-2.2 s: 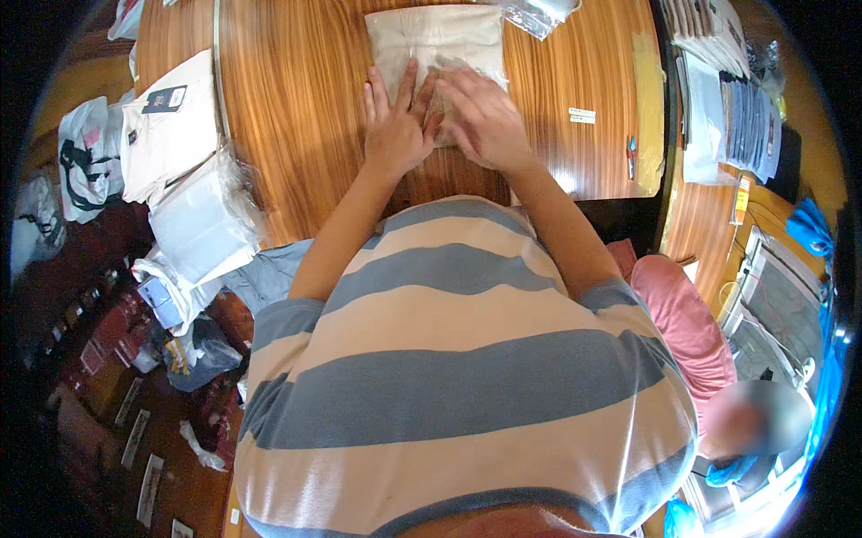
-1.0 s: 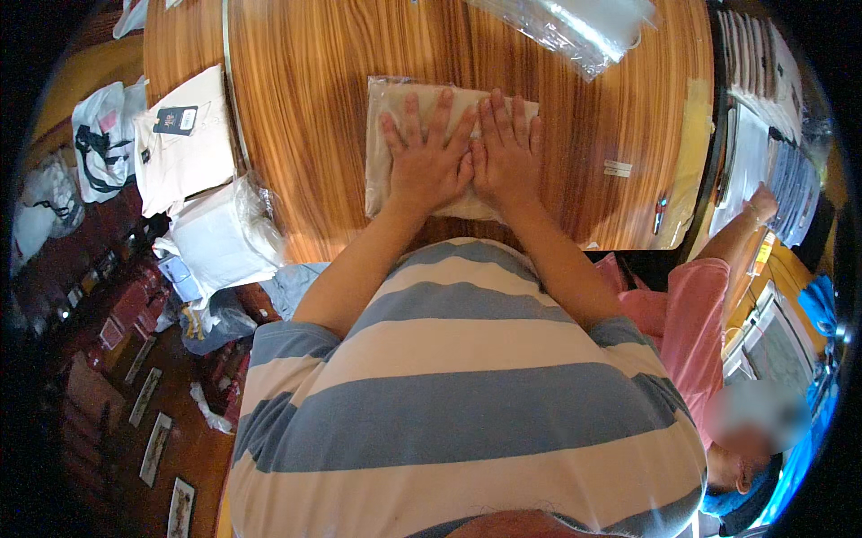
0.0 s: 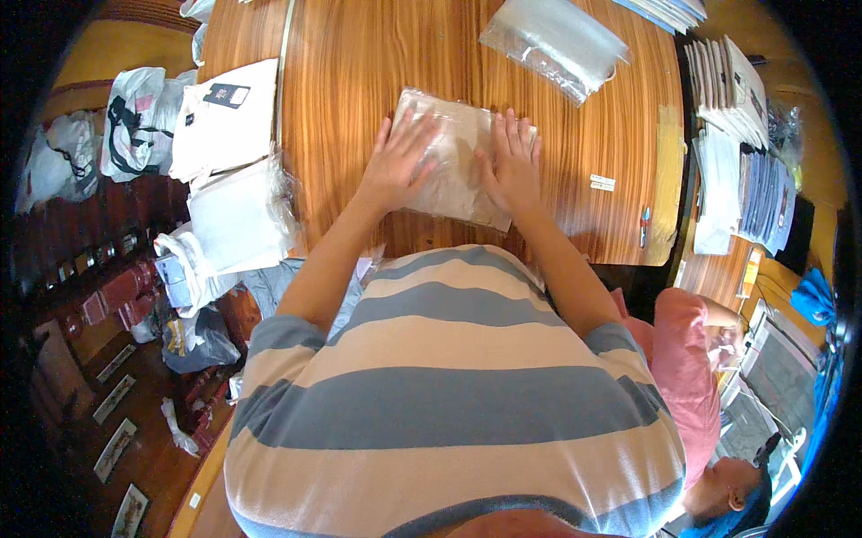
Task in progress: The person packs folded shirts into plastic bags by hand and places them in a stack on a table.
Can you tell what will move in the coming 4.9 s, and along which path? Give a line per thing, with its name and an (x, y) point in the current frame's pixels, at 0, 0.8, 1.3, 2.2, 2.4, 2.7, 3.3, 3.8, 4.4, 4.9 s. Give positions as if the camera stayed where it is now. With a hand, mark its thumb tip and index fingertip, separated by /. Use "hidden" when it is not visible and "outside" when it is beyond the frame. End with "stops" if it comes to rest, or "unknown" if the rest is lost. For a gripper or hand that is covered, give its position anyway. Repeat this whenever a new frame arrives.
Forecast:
cream shirt packed in clear plastic: (461, 159) (452, 170) (438, 152) outside outside outside outside outside stops
left hand: (440, 167)/(441, 122) (438, 149)/(436, 105) (384, 144)/(393, 132) outside outside outside outside outside (321, 117)/(331, 103) (267, 122)/(281, 85)
right hand: (478, 152)/(497, 116) (465, 148)/(490, 119) (519, 183)/(520, 168) outside outside (437, 1)/outside outside outside (262, 100)/(281, 89) (272, 100)/(288, 72)

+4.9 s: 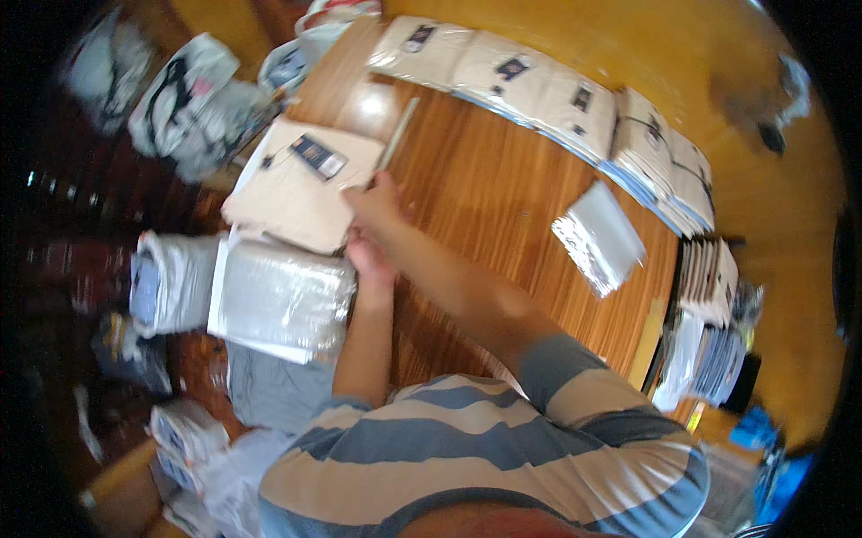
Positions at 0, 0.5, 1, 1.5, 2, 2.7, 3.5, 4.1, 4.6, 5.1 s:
folded cream shirt with navy tag: (304, 183) (433, 248) (475, 323) (475, 326) (482, 314) (495, 316) (492, 310) (499, 321) stops
clear plastic bag: (599, 238) (599, 238) (599, 238) (599, 238) (599, 238) (599, 238) (599, 238) (588, 230) (607, 259) (539, 248)
left hand: (339, 219)/(365, 187) (357, 242)/(387, 224) (439, 312)/(438, 296) (429, 310)/(433, 289) (444, 352)/(439, 333) (432, 358)/(430, 350) (432, 369)/(436, 361) (449, 345)/(453, 331) (582, 222)/(603, 251) (539, 259)/(544, 247)
right hand: (347, 196)/(370, 174) (489, 274)/(497, 252) (514, 319)/(530, 295) (502, 336)/(503, 312) (534, 282)/(552, 266) (520, 379)/(523, 373) (512, 384)/(520, 373) (600, 241)/(600, 240) (640, 299)/(646, 283) (570, 289)/(561, 282)

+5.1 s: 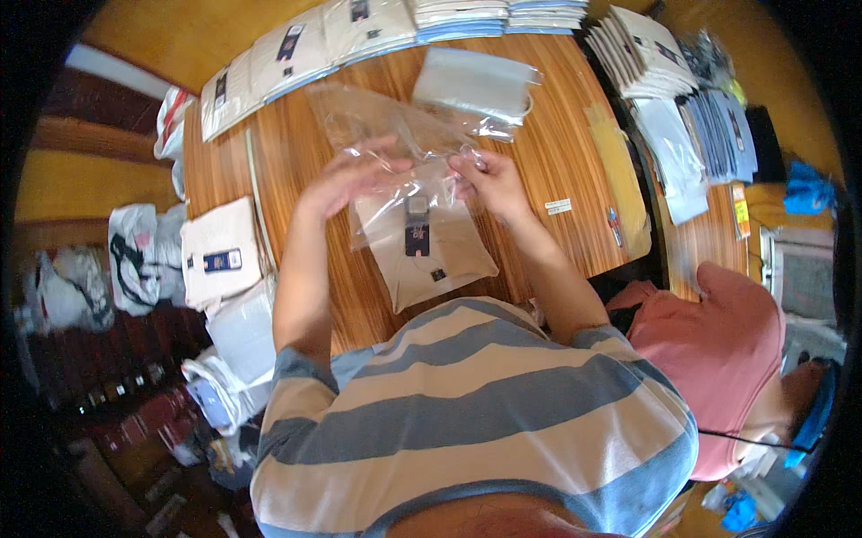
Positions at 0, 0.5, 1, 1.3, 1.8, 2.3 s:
clear plastic bag: (391, 155) (385, 136) (378, 136) (378, 148) (380, 171) (401, 200)
left hand: (383, 166)/(398, 149) (360, 170)/(360, 161) (359, 184)/(348, 181) (360, 199)/(355, 196) (371, 233)/(371, 232) (398, 280)/(390, 267)
right hand: (452, 165)/(449, 165) (436, 141)/(440, 143) (437, 158)/(446, 148) (443, 169)/(449, 163) (453, 192)/(456, 169) (484, 240)/(481, 221)

